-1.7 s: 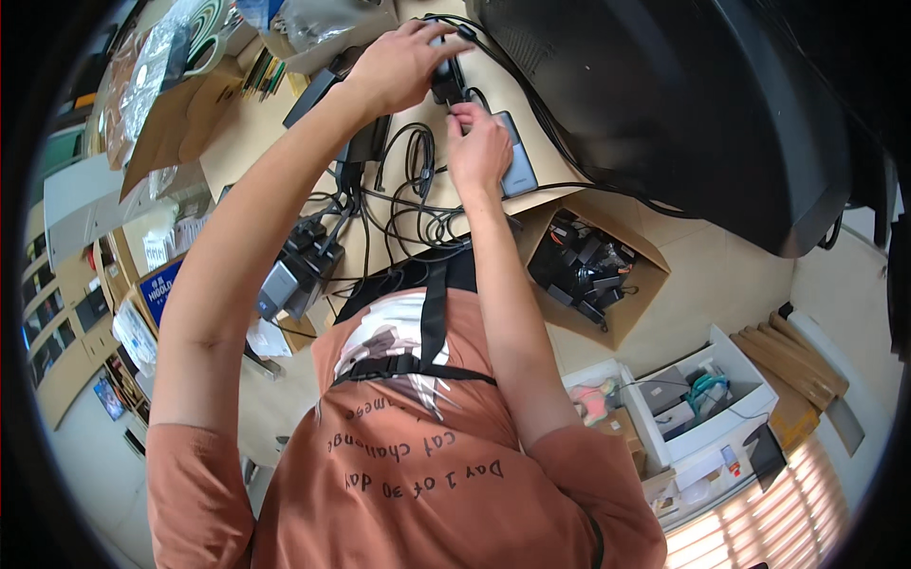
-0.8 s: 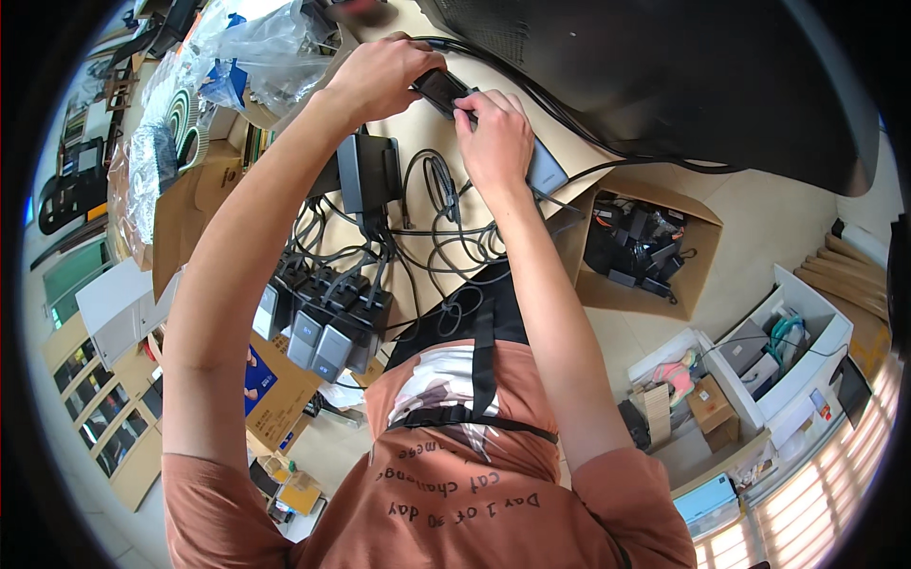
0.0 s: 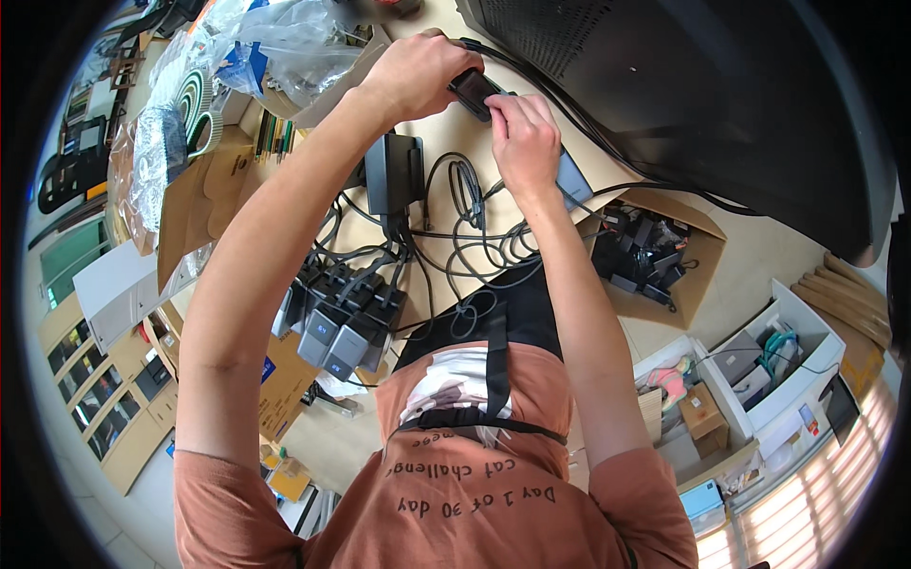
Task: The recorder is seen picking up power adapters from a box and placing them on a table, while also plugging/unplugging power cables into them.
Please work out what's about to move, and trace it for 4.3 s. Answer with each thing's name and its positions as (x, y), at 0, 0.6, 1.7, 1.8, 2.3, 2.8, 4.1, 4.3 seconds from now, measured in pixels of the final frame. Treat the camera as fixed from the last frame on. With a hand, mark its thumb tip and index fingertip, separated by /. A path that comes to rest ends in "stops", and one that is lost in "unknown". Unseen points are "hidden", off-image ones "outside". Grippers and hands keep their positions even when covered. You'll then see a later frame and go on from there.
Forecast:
black multi-port charger brick: (471, 90) (482, 96) (468, 82) (467, 89) (452, 72) (455, 80) stops
gray power bank with built-in cable: hidden hidden hidden hidden hidden hidden (631, 304) (616, 332)
left hand: (455, 88)/(469, 72) (458, 96)/(480, 73) (456, 101)/(481, 91) (451, 104)/(476, 94) (471, 103)/(493, 66) (515, 335)/(515, 315) (559, 342)/(554, 323) (614, 331)/(597, 308)
right hand: (494, 111)/(494, 104) (500, 115)/(504, 110) (489, 127)/(503, 126) (495, 132)/(507, 126) (611, 343)/(612, 337) (616, 332)/(616, 329) (641, 314)/(636, 322) (641, 345)/(633, 355)

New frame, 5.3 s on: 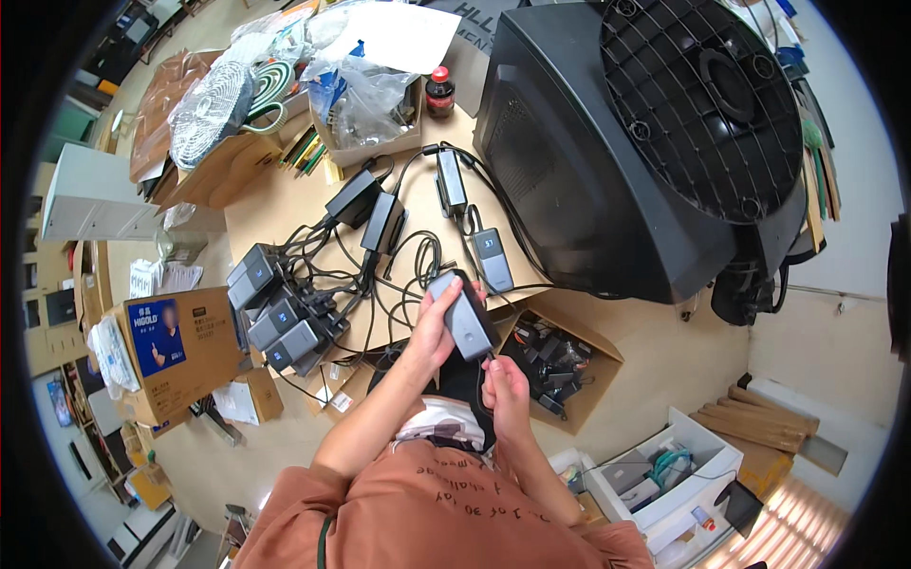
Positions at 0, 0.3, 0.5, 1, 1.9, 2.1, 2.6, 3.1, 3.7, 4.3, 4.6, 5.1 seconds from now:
gray power bank with built-in cable: (464, 316) (466, 283) (493, 292) (511, 267) (472, 317) (464, 346) (502, 254) (510, 258) (518, 261) stops
left hand: (457, 282)/(462, 282) (448, 245)/(464, 251) (476, 255)/(496, 259) (477, 264)/(480, 266) (470, 345)/(476, 319) (466, 387)/(481, 338) (543, 266)/(533, 255) (528, 269)/(521, 265) (437, 261)/(442, 250) (438, 199)/(465, 186) (440, 189)/(464, 174) (443, 186)/(464, 168)
right hand: (495, 361)/(483, 367) (555, 351)/(544, 349) (494, 317)/(522, 294) (506, 284)/(536, 269) (564, 250)/(551, 240) (542, 204)/(523, 202) (485, 190)/(495, 187) (477, 226)/(484, 223) (469, 224)/(472, 218) (465, 229)/(470, 222) (471, 218)/(477, 213) (473, 209)/(479, 208)

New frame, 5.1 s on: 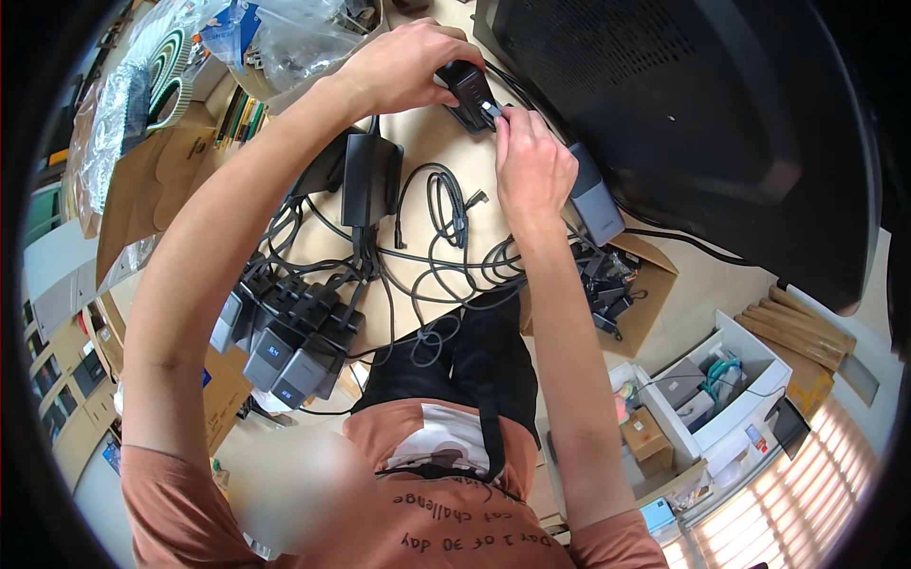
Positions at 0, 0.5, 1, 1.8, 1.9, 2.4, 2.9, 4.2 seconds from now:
black multi-port charger brick: (465, 85) (470, 91) (474, 93) (481, 99) (484, 100) (475, 96) (466, 90) (448, 82)
left hand: (446, 98)/(474, 65) (452, 101)/(479, 70) (458, 98)/(478, 67) (459, 107)/(477, 78) (457, 109)/(475, 82) (453, 106)/(473, 73) (459, 116)/(475, 85) (569, 356)/(579, 341)
right hand: (501, 123)/(511, 120) (496, 127)/(510, 133) (499, 119)/(511, 124) (510, 125)/(522, 133) (510, 125)/(524, 133) (498, 119)/(506, 125) (500, 126)/(513, 125) (567, 365)/(565, 360)

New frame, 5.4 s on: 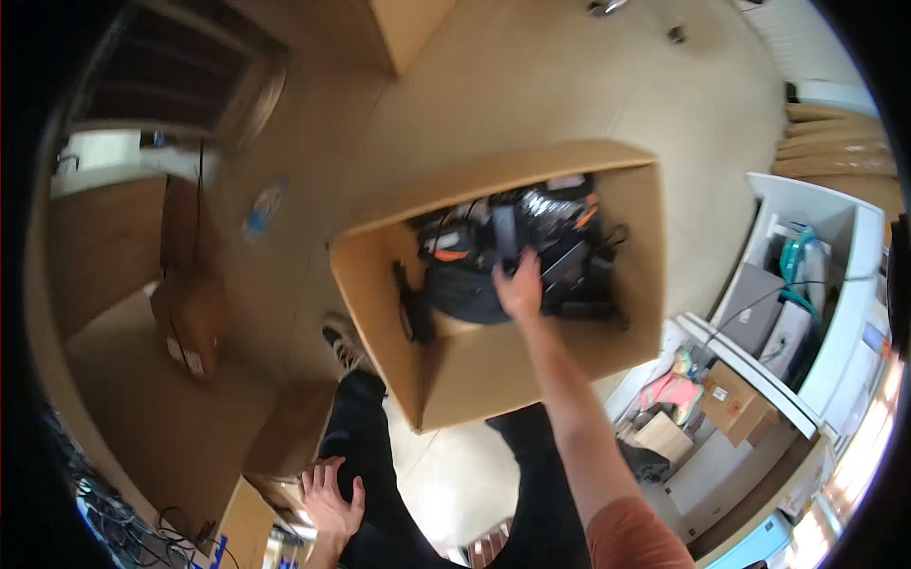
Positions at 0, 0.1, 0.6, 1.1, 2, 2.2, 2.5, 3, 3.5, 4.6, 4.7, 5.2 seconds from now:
gray power bank with cable loop: (505, 232) (514, 222) (520, 312) outside outside hidden hidden hidden hidden hidden hidden hidden
left hand: (357, 482)/(341, 464) (349, 482)/(341, 468) (360, 475)/(353, 467) outside outside unknown
right hand: (498, 268)/(527, 249) (500, 245)/(538, 224) (526, 324)/(526, 323) outside unknown

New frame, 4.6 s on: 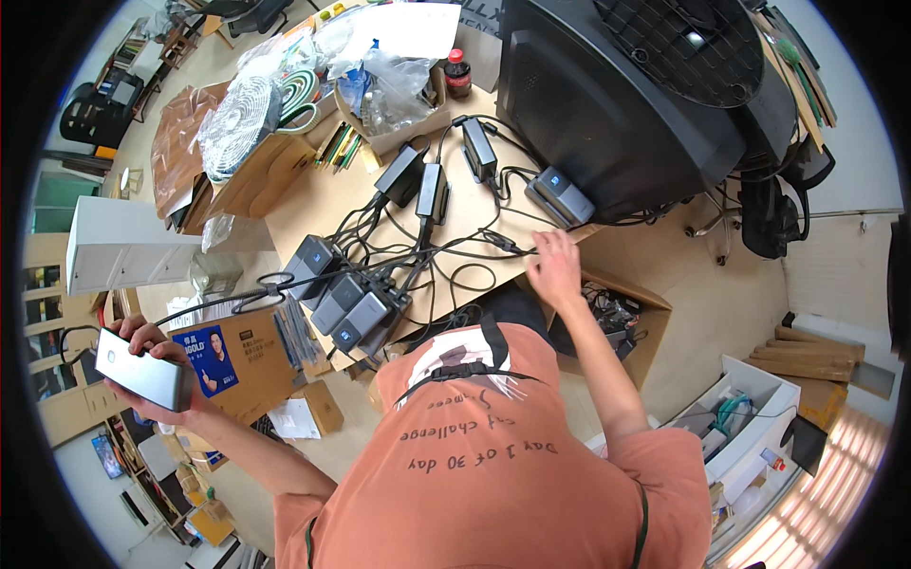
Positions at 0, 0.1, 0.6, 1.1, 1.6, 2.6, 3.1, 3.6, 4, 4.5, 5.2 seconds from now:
gray power bank with cable loop: (144, 370) (144, 368) (200, 350) (201, 351) (177, 344) (413, 383) (432, 317) (503, 298) (500, 328) (516, 316) (473, 362)
coiled black charging cable: (270, 290) (270, 287) (315, 295) (338, 323) (327, 318) (540, 328) (586, 332) (581, 210) (584, 294) (577, 331) (544, 281)
left hand: (117, 389)/(115, 328) (118, 387)/(115, 323) (158, 358)/(174, 298) (163, 361)/(175, 308) (147, 350)/(156, 302) (371, 358)/(437, 334) (403, 285)/(421, 265) (541, 320)/(497, 261) (508, 321)/(499, 265) (555, 339)/(522, 277) (508, 379)/(468, 321)
right hand: (532, 260)/(536, 233) (488, 263)/(494, 234) (482, 294)/(484, 292) (576, 298)/(559, 291) (626, 297)/(629, 304) (585, 392)/(587, 376) (627, 372)/(619, 347) (654, 296)/(641, 246) (599, 262)/(580, 254) (543, 292)/(543, 282) (575, 280)/(571, 239)

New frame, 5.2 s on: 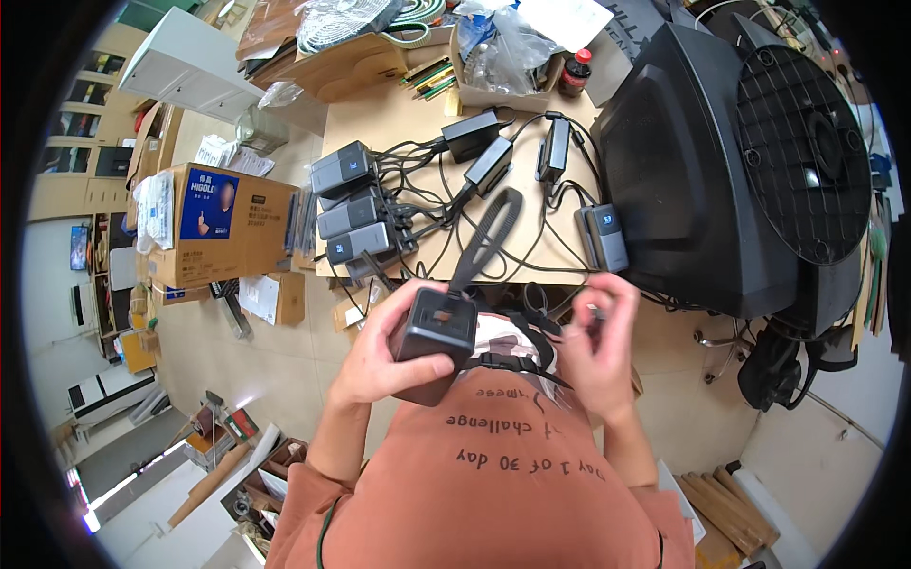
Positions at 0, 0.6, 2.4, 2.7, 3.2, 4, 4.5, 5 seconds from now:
gray power bank with cable loop: (433, 343) (462, 328) (542, 324) (573, 291) (532, 255) (516, 228) (509, 224) (509, 224)
coiled black charging cable: (541, 306) (532, 356) hidden (307, 246) (303, 209) (322, 149) (445, 263) (427, 332)
left hand: (455, 377)/(450, 302) (487, 373)/(487, 294) (481, 328)/(466, 253) (212, 246)/(181, 205) (134, 231)/(116, 189) (192, 134)/(206, 58) (440, 290)/(456, 243) (461, 361)/(477, 353)
right hand: (570, 323)/(588, 283) (536, 330)/(542, 314) (545, 347)/(560, 305) (576, 311)/(601, 287) (539, 263)/(561, 256) (524, 253)/(512, 264) (507, 345)/(509, 347) (527, 403)/(525, 403)

